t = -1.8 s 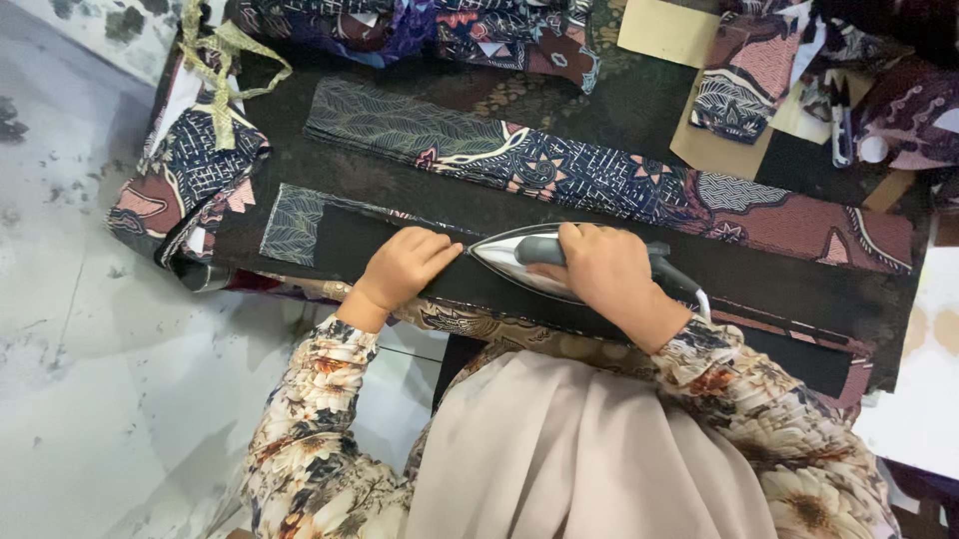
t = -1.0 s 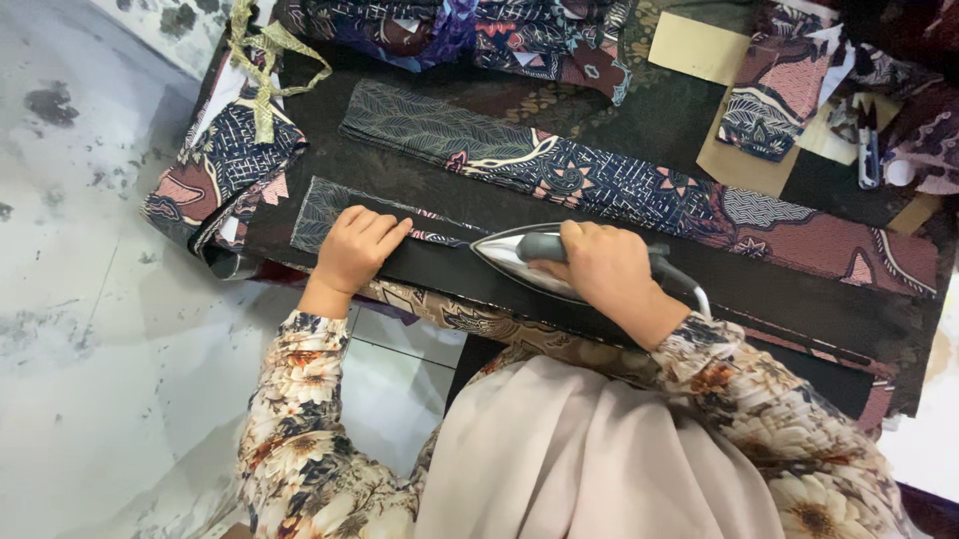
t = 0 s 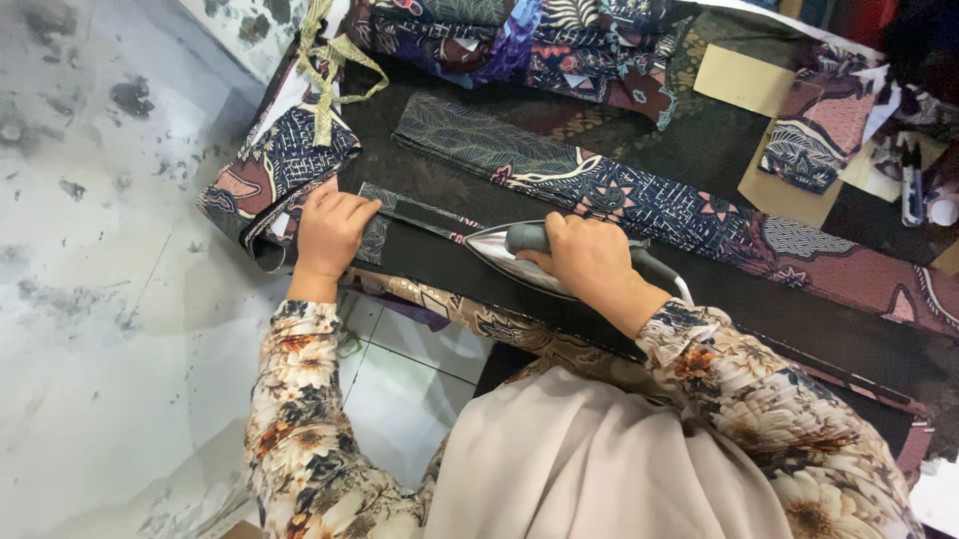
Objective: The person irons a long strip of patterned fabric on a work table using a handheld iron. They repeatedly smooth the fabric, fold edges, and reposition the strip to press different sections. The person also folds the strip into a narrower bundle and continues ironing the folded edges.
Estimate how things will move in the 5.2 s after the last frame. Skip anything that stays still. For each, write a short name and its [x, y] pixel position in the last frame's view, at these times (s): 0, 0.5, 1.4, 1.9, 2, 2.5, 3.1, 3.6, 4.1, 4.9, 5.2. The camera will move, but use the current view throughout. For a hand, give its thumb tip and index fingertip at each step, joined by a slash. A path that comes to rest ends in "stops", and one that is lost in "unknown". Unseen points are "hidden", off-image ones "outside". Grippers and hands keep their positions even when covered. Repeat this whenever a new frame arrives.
grey and silver clothes iron: [562, 259] [515, 242] [470, 221] [439, 213] [434, 212] [437, 214] [543, 258] [838, 378] outside outside outside
batik strip with black lining: [577, 311] [560, 302] [529, 289] [499, 287] [499, 287] [499, 287] [499, 287] [499, 287] [499, 287] [692, 346] [691, 345]
left hand: [367, 210]/[377, 205] [365, 221]/[373, 205] [346, 210]/[362, 202] [338, 210]/[335, 182] [340, 210]/[336, 182] [341, 211]/[339, 194] [352, 216]/[372, 201] [448, 249]/[434, 227] [696, 315]/[700, 285] [748, 351]/[752, 336] [735, 350]/[741, 332]
right hand: [518, 257]/[559, 238] [475, 239]/[516, 218] [435, 224]/[473, 203] [404, 218]/[437, 194] [401, 217]/[435, 193] [402, 221]/[432, 198] [509, 251]/[540, 231] [777, 360]/[811, 340] outside [942, 420]/[957, 425] [944, 439]/[952, 436]

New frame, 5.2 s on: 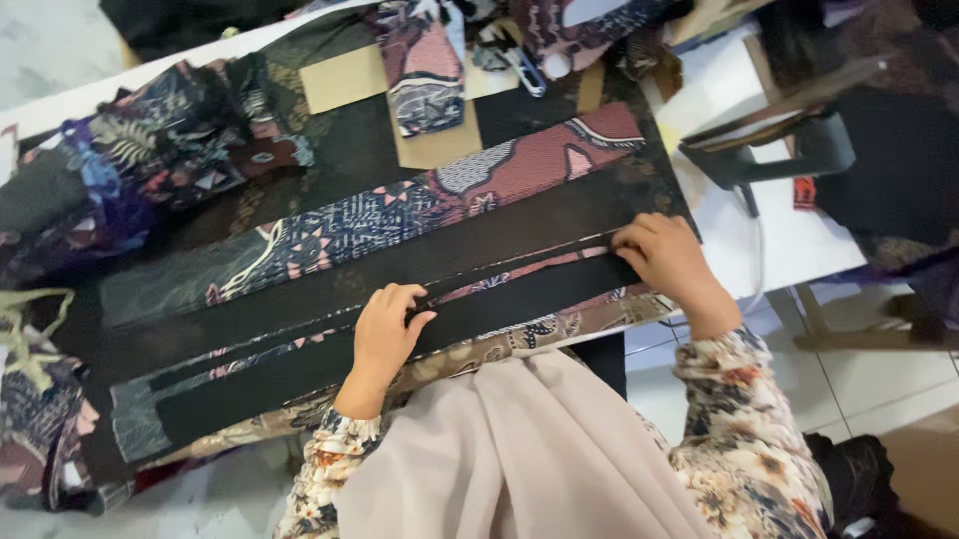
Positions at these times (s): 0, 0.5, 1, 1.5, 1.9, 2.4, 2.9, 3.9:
batik strip with black lining: [427, 322] [447, 334] [386, 190] [402, 205] [388, 221] [395, 217] [402, 218] [391, 206]
batik strip with black lining: hidden [396, 331] [396, 331] [396, 331] [396, 331] [396, 331] [396, 331] [434, 313]
left hand: [430, 313]/[420, 298] [181, 412]/[180, 405] [22, 323]/[9, 310] [96, 319]/outside [99, 318]/outside [110, 328]/[5, 312] [108, 330]/[9, 314] [444, 291]/[427, 285]
right hand: [619, 250]/[620, 243] [673, 281]/[666, 272] [699, 95]/[689, 89] [586, 132]/[585, 120] [618, 129]/[619, 123] [623, 142]/[622, 136] [627, 139]/[625, 136] [525, 262]/[525, 245]

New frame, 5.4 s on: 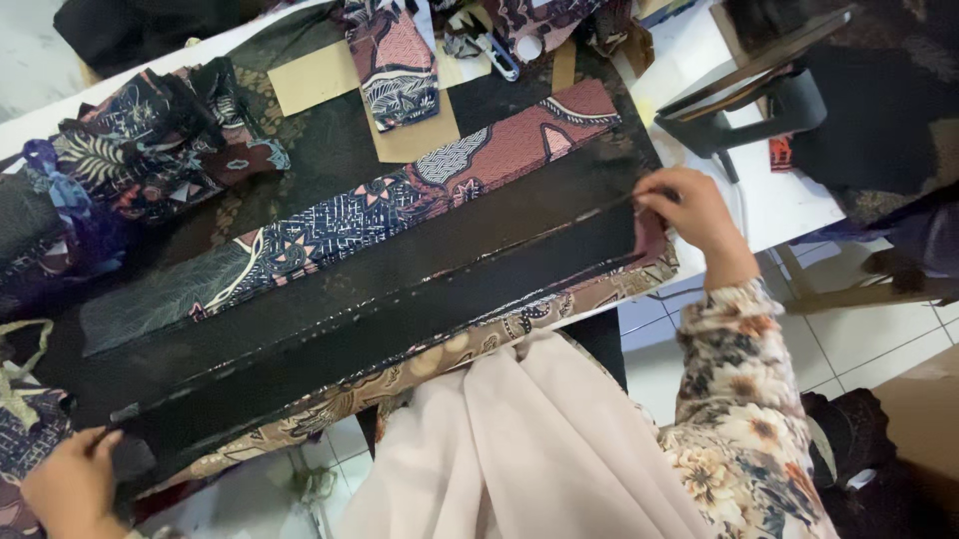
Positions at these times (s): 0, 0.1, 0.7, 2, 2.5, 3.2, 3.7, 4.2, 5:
grey and silver clothes iron: [745, 93] [745, 93] [745, 93] [756, 78] [710, 178] [616, 207] [557, 226] [556, 228] [465, 264]
batik strip with black lining: [412, 319] [417, 321] [410, 319] [412, 310] [396, 320] [390, 330] [375, 338] [412, 330] [403, 334]
left hand: [120, 425]/[105, 424] [144, 386]/[115, 382] [538, 254]/[547, 231] [572, 237]/[606, 201] [568, 266]/[587, 227] [461, 291]/[470, 271] [449, 296]/[462, 271] [385, 321]/[393, 299] [360, 323]/[360, 306]
right hand: [641, 205]/[640, 194] [633, 198]/[632, 190] [647, 203]/[638, 197] [765, 76]/[788, 74] [647, 182]/[682, 171] [562, 222]/[591, 206] [506, 245]/[534, 226] [526, 256]/[544, 217] [444, 293]/[461, 256]

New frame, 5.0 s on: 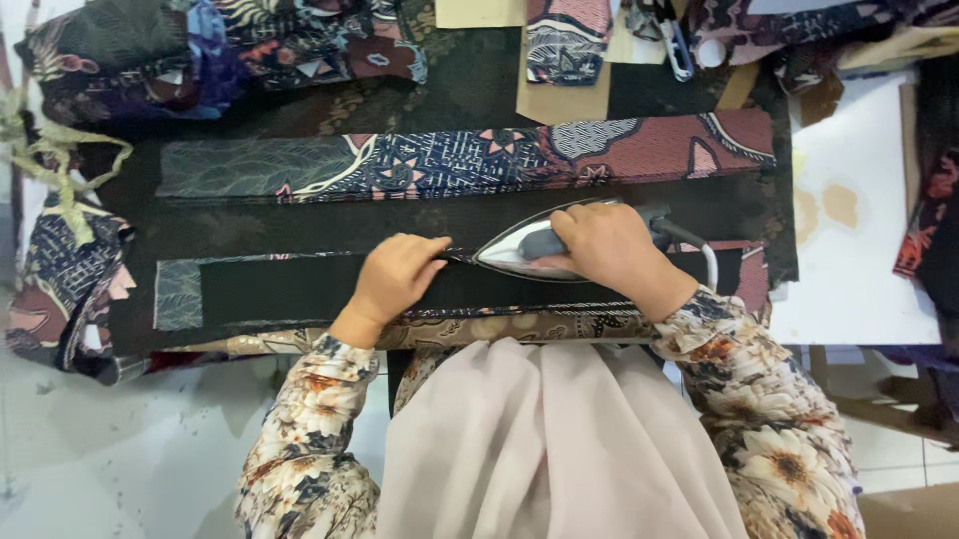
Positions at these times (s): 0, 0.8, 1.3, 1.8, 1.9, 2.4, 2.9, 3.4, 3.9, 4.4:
grey and silver clothes iron: [577, 244] [491, 252] [409, 267] [340, 282] [330, 282] [314, 290] [276, 286] [265, 286] [225, 298] [181, 301]
batik strip with black lining: [462, 289] [436, 300] [400, 310] [369, 325] [367, 324] [354, 331] [343, 327] [343, 328] [322, 334] [286, 337]
left hand: [436, 265]/[443, 247] [357, 286]/[371, 266] [279, 307]/[290, 283] [227, 310]/[235, 291] [208, 304]/[209, 290] [142, 324]/[149, 310] [140, 327]/[142, 310] [80, 327]/[76, 325] [70, 340]/[75, 327] [59, 337]/[58, 327]
right hand: [536, 265]/[566, 234] [459, 274]/[488, 241] [374, 287]/[402, 251] [301, 299]/[331, 262] [290, 302]/[321, 264] [279, 306]/[310, 270] [235, 306]/[265, 268] [227, 308]/[256, 268] [184, 318]/[214, 275] [135, 324]/[167, 279]

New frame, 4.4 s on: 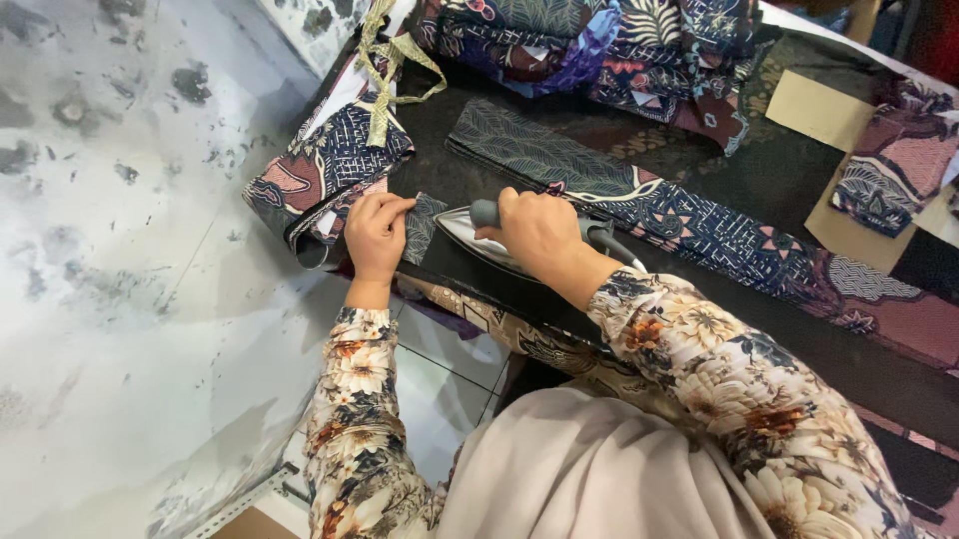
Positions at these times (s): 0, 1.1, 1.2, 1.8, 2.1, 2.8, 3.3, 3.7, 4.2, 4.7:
grey and silver clothes iron: [521, 240] [483, 219] [485, 224] [486, 218] [575, 281] outside outside stops
batik strip with black lining: [572, 316] [536, 303] [536, 303] [536, 303] [536, 303] [536, 303] [746, 394] [760, 395] [743, 397] [729, 397]
left hand: [402, 208]/[410, 202] [373, 206]/[357, 189] [373, 205]/[356, 188] [372, 206]/[360, 183] [374, 211]/[366, 185] [522, 208]/[522, 209] [765, 370]/[771, 366] [762, 370]/[780, 366] [748, 374]/[773, 370] [749, 379]/[771, 378]
right hand: [473, 235]/[516, 215] [438, 221]/[473, 199] [438, 223]/[472, 200] [443, 219]/[477, 197] [544, 279]/[575, 258] outside outside outside outside outside

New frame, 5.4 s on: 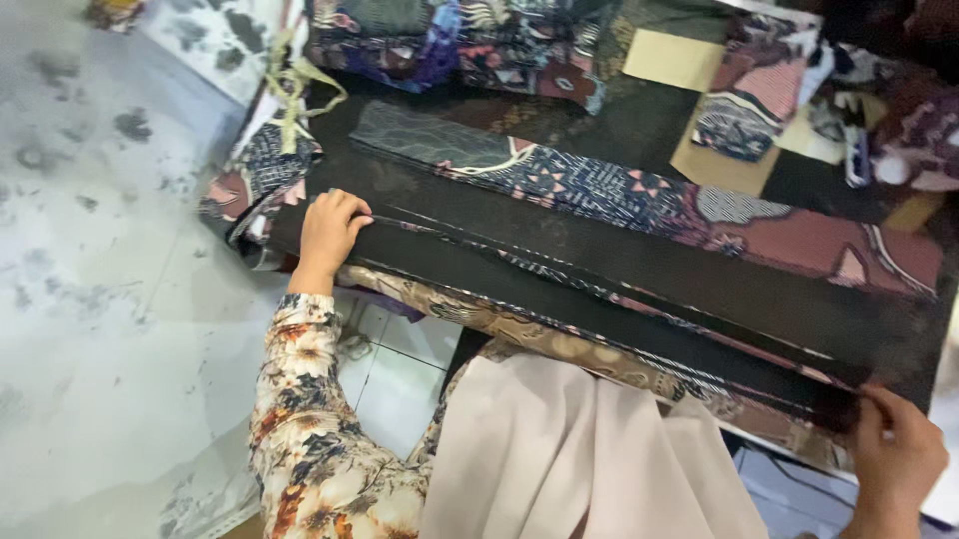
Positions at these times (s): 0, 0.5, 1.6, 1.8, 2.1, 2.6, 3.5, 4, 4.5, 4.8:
batik strip with black lining: [577, 302] [574, 327] [615, 192] [607, 181] [610, 177] [618, 185] [646, 183] stops
batik strip with black lining: hidden [582, 282] [582, 282] [582, 282] [582, 282] [582, 282] [591, 279] [606, 282] [619, 281] [602, 271]
left hand: [375, 222]/[369, 213] [318, 240]/[319, 232] [380, 113]/[347, 65] [371, 111]/[346, 70] [368, 117]/[343, 76] [368, 119]/[349, 72] [778, 323]/[788, 302] [794, 331]/[801, 317] [829, 345]/[879, 334] [788, 339]/[795, 323]
right hand: [868, 409]/[869, 403] [899, 427]/[903, 428] [929, 254]/[936, 250] [914, 256]/[923, 252] [906, 260]/[911, 257] [909, 262]/[914, 262] [892, 360]/[907, 359] [921, 371]/[926, 362] [915, 379]/[912, 358] [911, 381]/[911, 360]

